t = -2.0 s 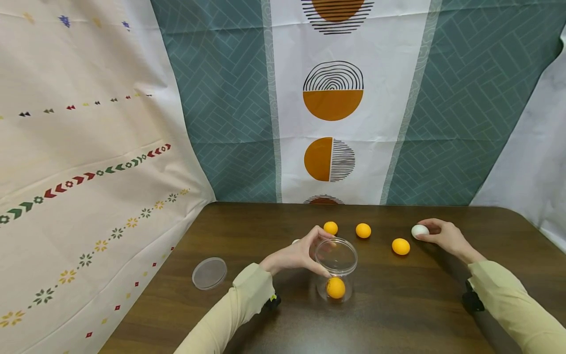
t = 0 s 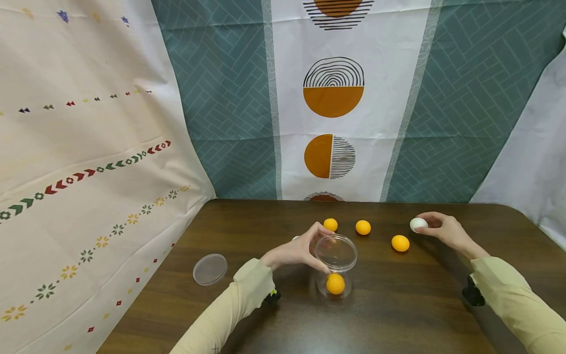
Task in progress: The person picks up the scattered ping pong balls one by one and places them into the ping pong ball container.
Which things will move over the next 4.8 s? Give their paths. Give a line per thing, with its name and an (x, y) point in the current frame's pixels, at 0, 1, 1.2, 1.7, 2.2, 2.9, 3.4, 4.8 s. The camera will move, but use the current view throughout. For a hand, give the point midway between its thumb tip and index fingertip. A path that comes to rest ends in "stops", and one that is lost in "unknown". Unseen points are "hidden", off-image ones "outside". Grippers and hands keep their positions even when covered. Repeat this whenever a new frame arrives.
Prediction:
white ping pong ball: (418, 225) (414, 223) (414, 223) (408, 221) (403, 219) (394, 219) (390, 219) (370, 220)
right hand: (417, 224) (413, 222) (413, 221) (407, 220) (401, 218) (392, 218) (388, 217) (369, 218)

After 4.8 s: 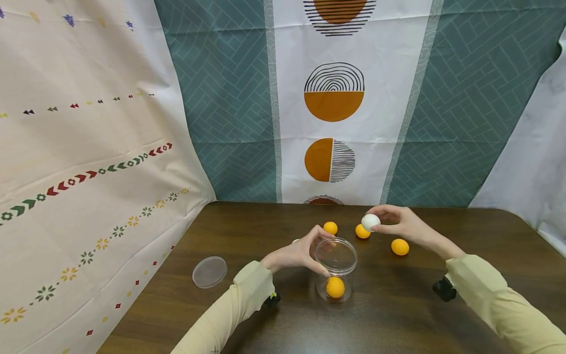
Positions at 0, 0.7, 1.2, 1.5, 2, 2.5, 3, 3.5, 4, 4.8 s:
white ping pong ball: (371, 223) (358, 228) (351, 232) (350, 234) (349, 234) (348, 235) (346, 237) (344, 239) (343, 240) (330, 269)
right hand: (369, 222) (357, 227) (350, 232) (349, 233) (348, 234) (346, 235) (345, 236) stops

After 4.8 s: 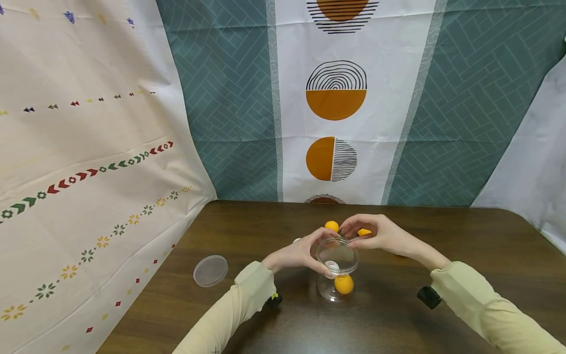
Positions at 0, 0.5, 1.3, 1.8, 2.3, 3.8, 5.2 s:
right hand: (345, 238) (348, 235) (359, 232) (367, 229) (375, 228) (396, 229) (406, 232)

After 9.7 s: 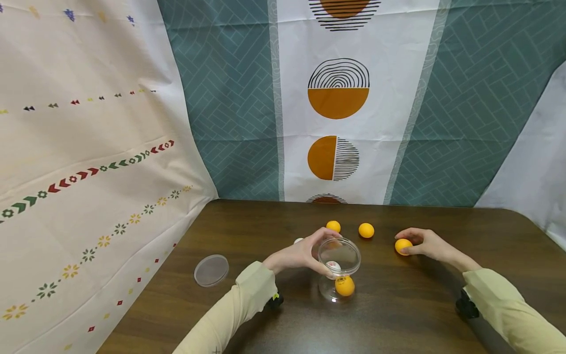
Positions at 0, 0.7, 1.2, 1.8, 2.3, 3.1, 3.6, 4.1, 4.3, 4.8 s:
orange ping pong ball: (403, 247) (402, 244) (400, 243) (395, 239) (390, 237) (380, 233) (374, 232) (370, 229) (368, 230) (361, 230)
right hand: (397, 244) (398, 242) (395, 241) (389, 237) (385, 235) (375, 231) (369, 230) (367, 228) (364, 229) (358, 229)

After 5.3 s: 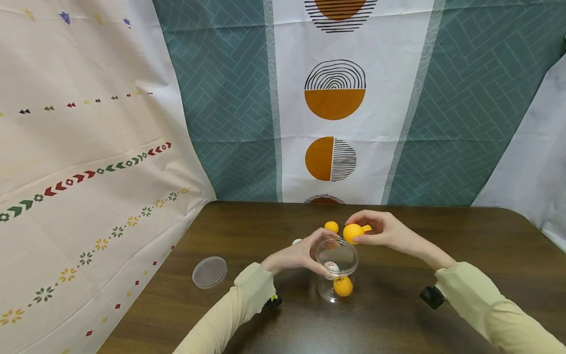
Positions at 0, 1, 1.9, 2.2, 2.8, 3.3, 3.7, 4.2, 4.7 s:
orange ping pong ball: (353, 234) (348, 238) (347, 240) (348, 240) (346, 252) (341, 267) stops

